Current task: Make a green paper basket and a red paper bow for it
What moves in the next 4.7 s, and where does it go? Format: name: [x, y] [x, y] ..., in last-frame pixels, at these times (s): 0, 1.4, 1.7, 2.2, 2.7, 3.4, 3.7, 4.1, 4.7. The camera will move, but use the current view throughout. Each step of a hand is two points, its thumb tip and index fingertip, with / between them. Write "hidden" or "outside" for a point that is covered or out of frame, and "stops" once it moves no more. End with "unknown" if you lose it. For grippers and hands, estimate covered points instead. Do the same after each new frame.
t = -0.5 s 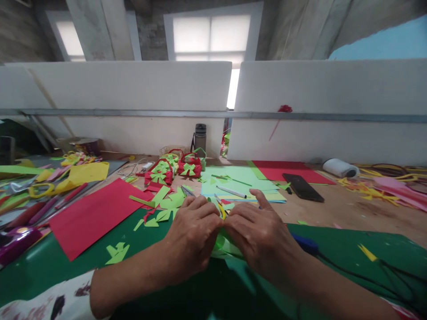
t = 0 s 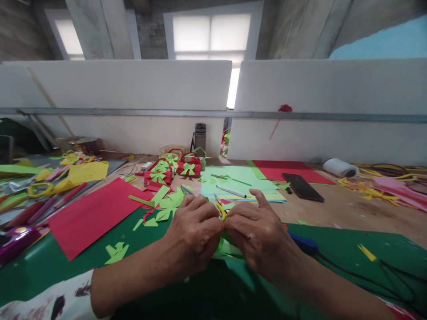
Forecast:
green paper basket: [225, 246] [227, 246] [225, 237] [229, 223] [215, 239] [216, 255] [215, 267] [215, 268] [216, 261]
left hand: [220, 227]/[220, 235] [218, 226]/[223, 230] [213, 218]/[226, 196] [200, 247]/[199, 200] [202, 237]/[208, 222] [202, 235]/[202, 240] [200, 245]/[198, 247] [198, 244]/[195, 249] [203, 240]/[205, 249]
right hand: [232, 221]/[229, 238] [233, 221]/[227, 233] [244, 217]/[240, 229] [249, 215]/[248, 219] [241, 222]/[233, 227] [237, 240]/[235, 246] [233, 244]/[233, 251] [230, 244]/[237, 256] [230, 236]/[234, 247]

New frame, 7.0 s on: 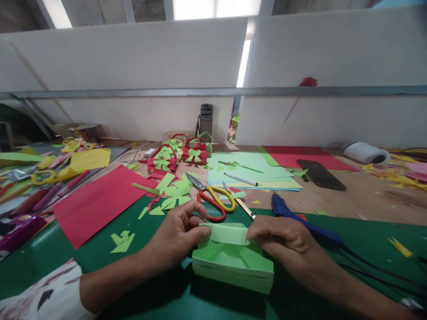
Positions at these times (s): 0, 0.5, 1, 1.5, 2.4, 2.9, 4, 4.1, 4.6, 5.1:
green paper basket: [232, 257] [232, 250] [233, 252] [238, 258] [243, 267] [241, 264] [248, 275] [250, 275] [248, 277] [244, 275]
left hand: [217, 229]/[208, 221] [213, 232]/[209, 227] [211, 230]/[222, 227] [228, 238]/[232, 238] [235, 247]/[236, 260] [230, 245]/[230, 258] [243, 248]/[242, 264] [239, 248]/[241, 266] [242, 251]/[247, 258] [238, 253]/[247, 263]
right hand: [256, 237]/[248, 245] [250, 234]/[253, 231] [246, 235]/[246, 245] [245, 237]/[247, 248] [243, 245]/[246, 259] [250, 246]/[258, 260] [254, 248]/[256, 263] [255, 248]/[256, 263] [259, 249]/[253, 240] [265, 253]/[244, 239]

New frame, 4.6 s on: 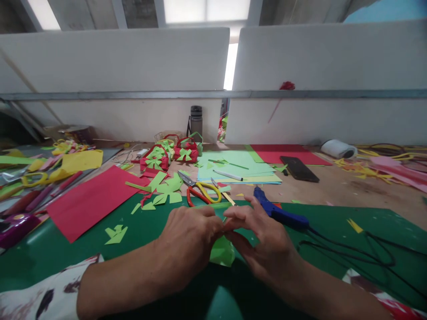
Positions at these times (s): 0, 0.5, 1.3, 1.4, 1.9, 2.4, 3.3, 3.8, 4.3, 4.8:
green paper basket: [222, 249] [220, 248] [222, 242] [223, 241] [218, 233] [213, 226] [209, 235] [210, 238] [209, 243] [213, 245]
left hand: [220, 230]/[225, 236] [216, 232]/[224, 240] [209, 226]/[216, 239] [212, 224]/[219, 238] [200, 214]/[205, 226] [190, 209]/[195, 222] [202, 217]/[204, 220] [203, 222]/[204, 233] [195, 227]/[201, 236] [202, 226]/[204, 232]
right hand: [232, 227]/[224, 218] [237, 230]/[219, 218] [234, 227]/[229, 241] [235, 226]/[230, 240] [242, 222]/[234, 235] [245, 210]/[238, 223] [215, 212]/[214, 227] [214, 214]/[213, 230] [217, 221]/[215, 237] [213, 223]/[216, 237]

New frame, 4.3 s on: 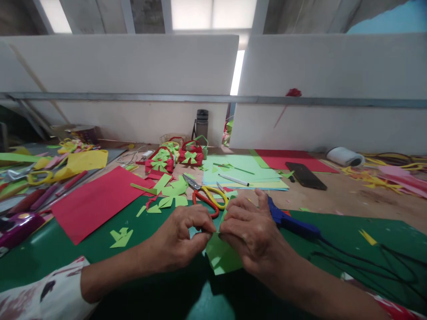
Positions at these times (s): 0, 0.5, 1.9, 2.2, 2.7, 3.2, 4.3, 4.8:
left hand: [207, 234]/[213, 245] [213, 234]/[215, 240] [218, 228]/[215, 242] [220, 231]/[218, 243] [219, 233]/[218, 245] [216, 234]/[218, 246] [217, 229]/[218, 241] [211, 227]/[216, 236]
right hand: [228, 229]/[227, 245] [225, 230]/[228, 246] [225, 228]/[231, 243] [228, 233]/[233, 246] [233, 234]/[233, 246] [231, 234]/[231, 247] [231, 230]/[232, 245] [230, 229]/[236, 246]

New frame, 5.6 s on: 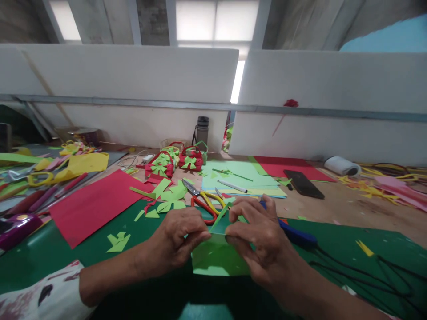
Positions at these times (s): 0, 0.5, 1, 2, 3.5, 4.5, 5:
green paper basket: [219, 255] [214, 248] [214, 245] [220, 243] [207, 218] [219, 225] [218, 235]
left hand: [209, 232]/[201, 245] [194, 222]/[185, 236] [193, 221]/[185, 234] [210, 246]/[209, 239] [205, 233]/[210, 231] [213, 234]/[223, 207] [216, 236]/[229, 240]
right hand: [238, 235]/[234, 249] [243, 225]/[238, 239] [244, 221]/[241, 236] [231, 222]/[232, 234] [227, 237]/[218, 227] [213, 248]/[215, 266] [214, 258]/[220, 279]

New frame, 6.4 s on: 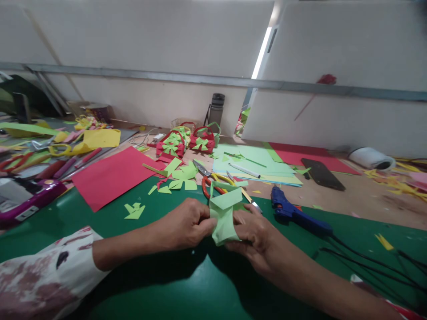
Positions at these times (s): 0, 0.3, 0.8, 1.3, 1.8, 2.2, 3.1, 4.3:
green paper basket: [225, 216] [224, 216] [225, 215] [225, 213] [223, 212] [224, 209] [225, 209] [221, 208]
left hand: [212, 225]/[200, 232] [212, 229]/[204, 237] [212, 230]/[207, 242] [213, 232]/[211, 243] [211, 229]/[217, 239] [205, 226]/[207, 237] [210, 235]/[213, 240] [201, 215]/[204, 221]
right hand: [227, 240]/[235, 254] [230, 246]/[237, 256] [235, 245]/[234, 255] [230, 240]/[234, 253] [231, 234]/[229, 245] [226, 233]/[225, 245] [229, 231]/[220, 239] [254, 213]/[248, 211]

